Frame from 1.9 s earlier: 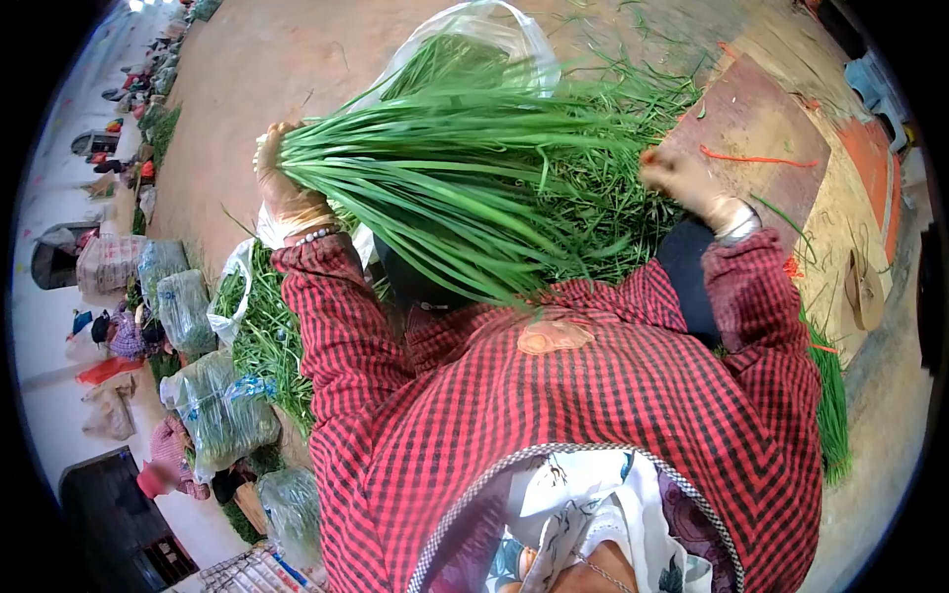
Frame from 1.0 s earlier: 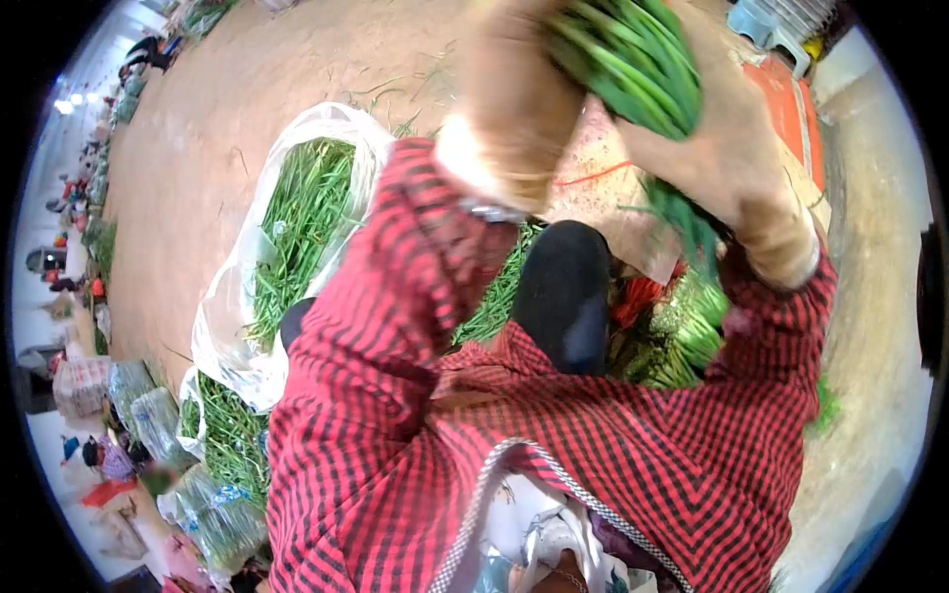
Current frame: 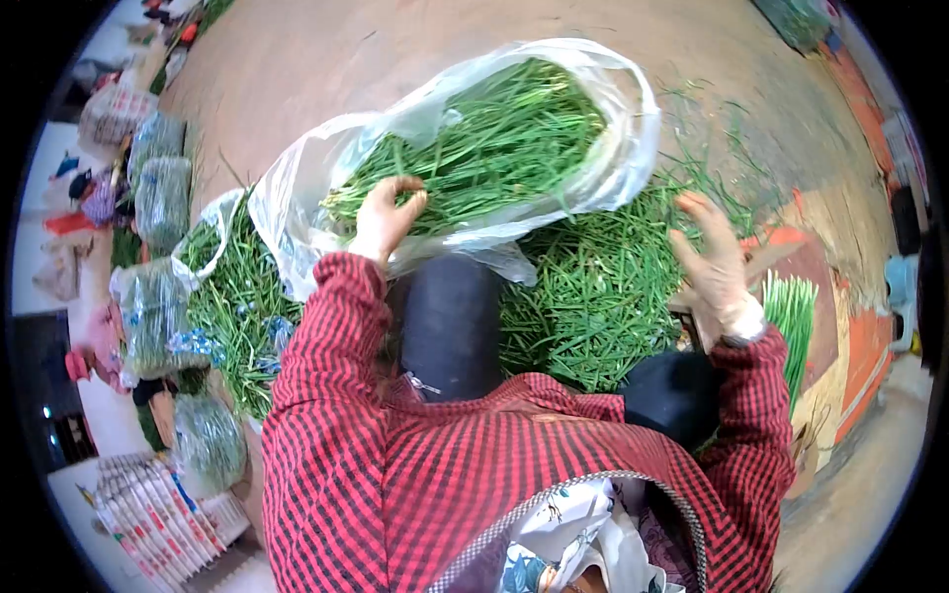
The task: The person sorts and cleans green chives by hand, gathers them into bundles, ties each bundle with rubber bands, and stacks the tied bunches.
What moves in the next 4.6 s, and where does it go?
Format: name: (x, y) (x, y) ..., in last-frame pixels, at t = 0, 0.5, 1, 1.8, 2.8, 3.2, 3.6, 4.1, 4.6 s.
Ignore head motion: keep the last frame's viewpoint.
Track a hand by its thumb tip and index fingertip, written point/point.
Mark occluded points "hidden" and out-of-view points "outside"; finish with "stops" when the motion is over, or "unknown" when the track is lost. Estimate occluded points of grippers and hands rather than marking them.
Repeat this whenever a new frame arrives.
bunch of green chives: hidden hidden (424, 193) (397, 212) (396, 168) (476, 141) (727, 143) (550, 324) (678, 360)
clear plastic bag of chives: (467, 156) (432, 183) (435, 180) (459, 172) (458, 188) stops
left hand: (421, 196)/(415, 188) (380, 266)/(375, 285) (368, 270)/(371, 270) (371, 299)/(376, 301) (343, 158)/(369, 131) (390, 185)/(389, 171) (359, 155)/(364, 133) (533, 256)/(572, 230) (672, 360)/(706, 365)
right hand: (677, 236)/(683, 201) (478, 215)/(493, 194) (379, 264)/(370, 228) (396, 237)/(387, 189) (390, 191)/(399, 131) (483, 114)/(502, 87) (890, 132)/(854, 84) (527, 397)/(623, 259) (677, 397)/(680, 354)

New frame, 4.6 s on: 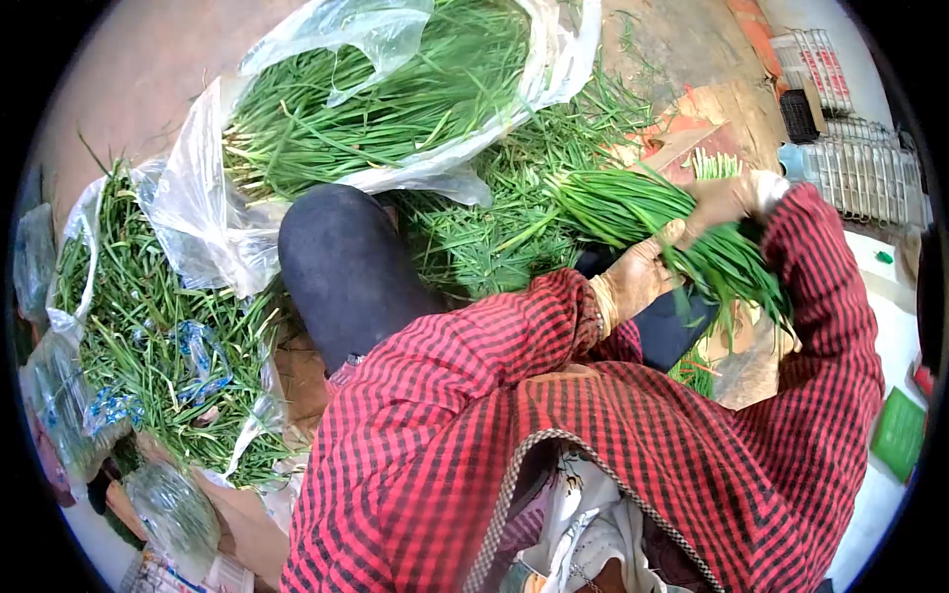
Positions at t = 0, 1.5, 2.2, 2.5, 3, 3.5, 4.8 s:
bunch of green chives: (667, 222) (636, 171) (605, 230) (648, 217) (593, 218) (520, 323) (474, 297)
left hand: (670, 221)/(692, 223) (653, 250)/(666, 256) (617, 229)/(625, 236) (645, 297)/(642, 273) (543, 376)/(543, 296) (505, 451)/(511, 380) (467, 410)/(488, 368)
right hand: (682, 254)/(656, 220) (684, 159)/(668, 141) (631, 289)/(633, 253) (678, 254)/(627, 228) (674, 141)/(673, 109) (708, 112)/(692, 114) (620, 143)/(609, 136)

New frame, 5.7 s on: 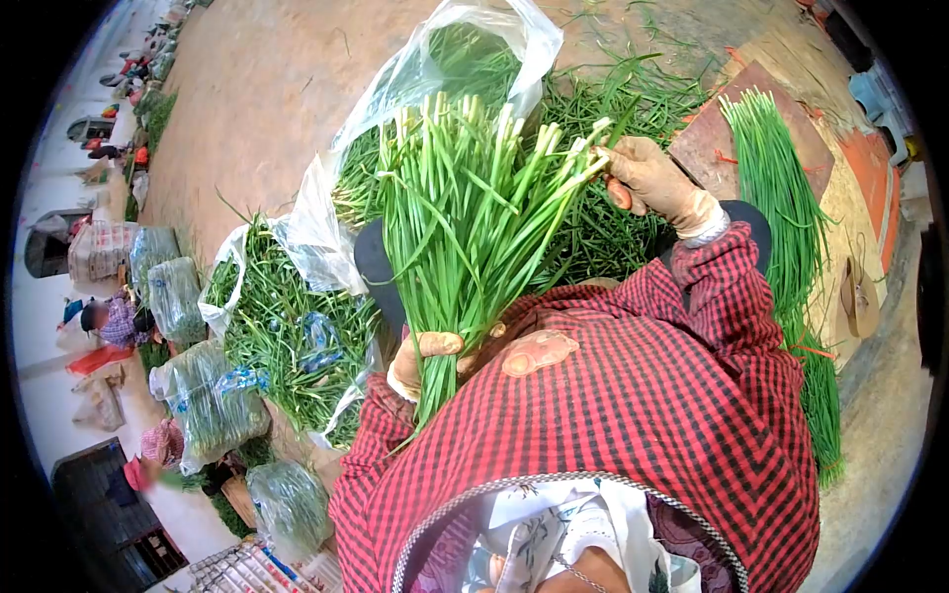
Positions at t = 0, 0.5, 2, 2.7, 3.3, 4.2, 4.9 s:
bunch of green chives: (460, 249) (453, 244) (454, 254) (474, 252) (497, 262) stops
left hand: (454, 339)/(490, 320) (461, 334)/(480, 307) (459, 329)/(483, 309) (486, 338)/(488, 297) (486, 361)/(489, 311) (483, 357)/(488, 319) (484, 357)/(492, 321)
right hand: (593, 149)/(605, 181) (571, 149)/(569, 145) (569, 157)/(567, 118) (531, 171)/(532, 170) (544, 174)/(548, 154) (537, 190)/(538, 202) (548, 183)/(543, 155)

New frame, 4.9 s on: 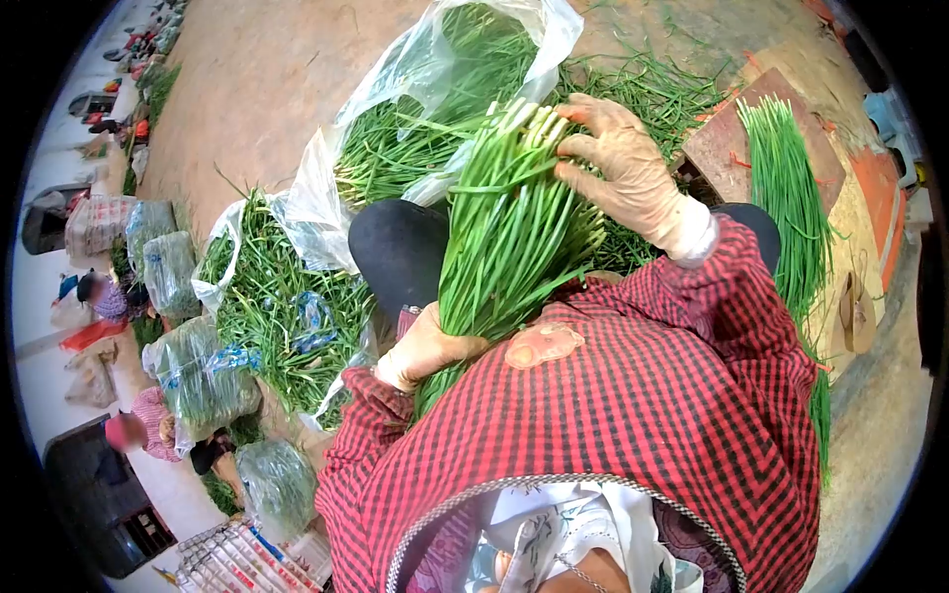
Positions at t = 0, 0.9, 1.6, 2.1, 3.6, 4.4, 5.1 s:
bunch of green chives: (501, 245) (513, 272) (483, 270) (495, 257) (484, 270) (480, 279) (501, 256)
left hand: (486, 348)/(496, 310) (483, 356)/(501, 302) (449, 356)/(463, 315) (473, 343)/(479, 302) (418, 334)/(431, 276) (416, 322)/(435, 274) (435, 309)/(454, 256)
right hand: (565, 172)/(561, 143) (585, 226)/(595, 214) (687, 144)/(697, 134) (546, 183)/(553, 192) (537, 150)/(535, 142) (481, 254)/(472, 189) (617, 79)/(590, 100)

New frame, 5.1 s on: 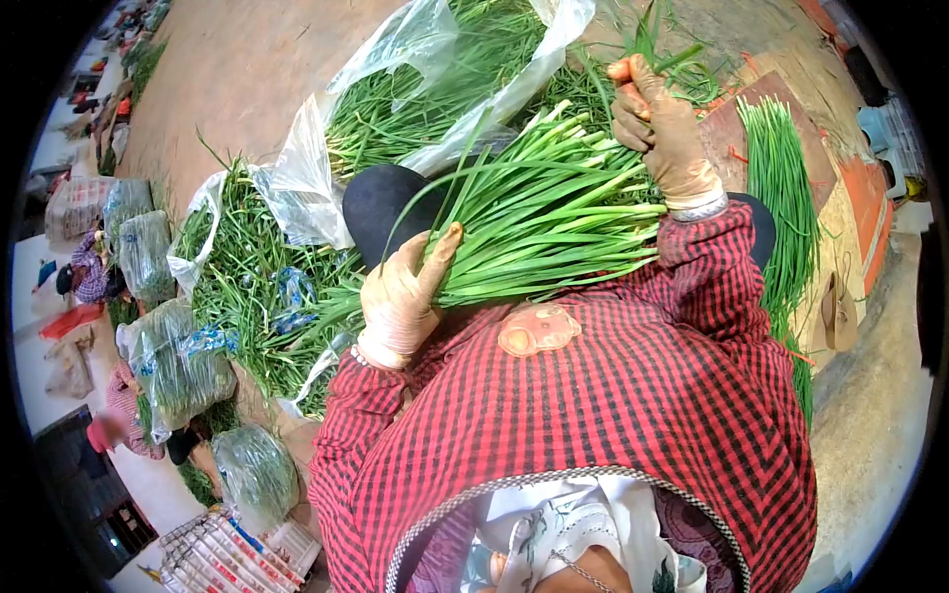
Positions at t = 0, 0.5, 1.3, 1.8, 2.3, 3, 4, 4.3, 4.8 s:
bunch of green chives: (504, 230) (476, 236) (491, 254) (481, 255) (487, 253) (493, 260) (501, 261) (492, 263) (491, 250)
left hand: (431, 285)/(457, 227) (397, 292)/(414, 239) (412, 291)/(429, 246) (399, 293)/(410, 251) (405, 294)/(419, 250) (410, 293)/(425, 255) (415, 292)/(434, 258) (414, 293)/(427, 254) (421, 287)/(426, 242)
right hand: (640, 61)/(610, 78) (631, 116)/(637, 99) (657, 146)/(651, 155) (616, 171)/(607, 178) (563, 209)/(560, 175) (609, 152)/(607, 131) (528, 171)/(533, 181) (604, 159)/(600, 162) (571, 208)/(565, 196)

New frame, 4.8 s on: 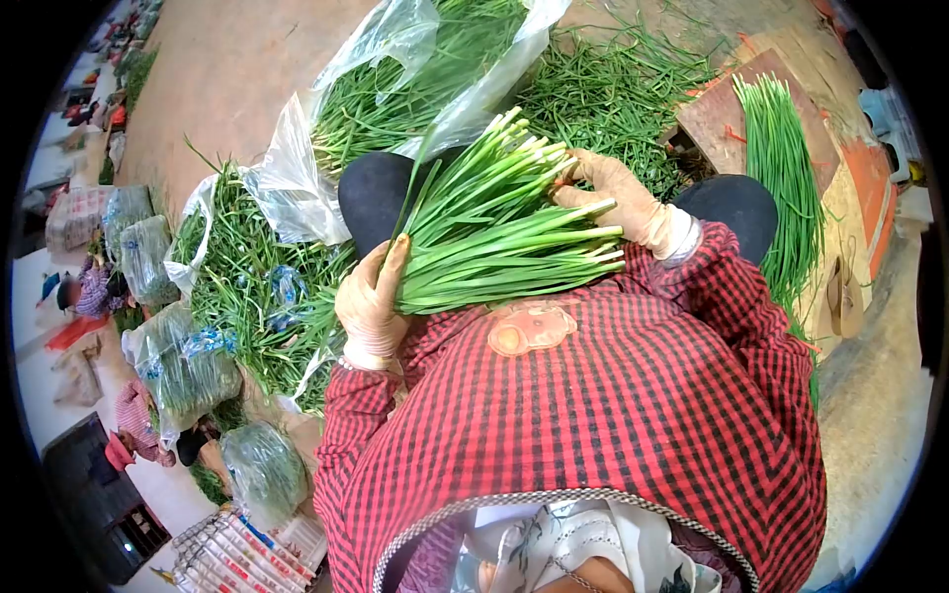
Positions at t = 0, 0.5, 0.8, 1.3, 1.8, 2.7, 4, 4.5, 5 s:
bunch of green chives: (474, 240) (472, 211) (458, 188) (458, 176) (460, 172) (683, 85) (561, 186) (425, 91) (447, 92)
left hand: (406, 281)/(406, 236) (403, 271)/(389, 223) (413, 265)/(386, 208) (444, 277)/(433, 223) (447, 275)/(448, 243) (584, 180)/(579, 138) (475, 65)/(479, 40) (250, 82)/(275, 62) (289, 77)/(306, 65)
right hand: (555, 193)/(549, 182) (592, 195)/(580, 191) (703, 76)/(682, 81) (537, 93)/(541, 77) (636, 98)/(639, 85) (691, 96)/(652, 84) (502, 136)/(508, 49) (640, 80)/(629, 78) (508, 125)/(503, 130)

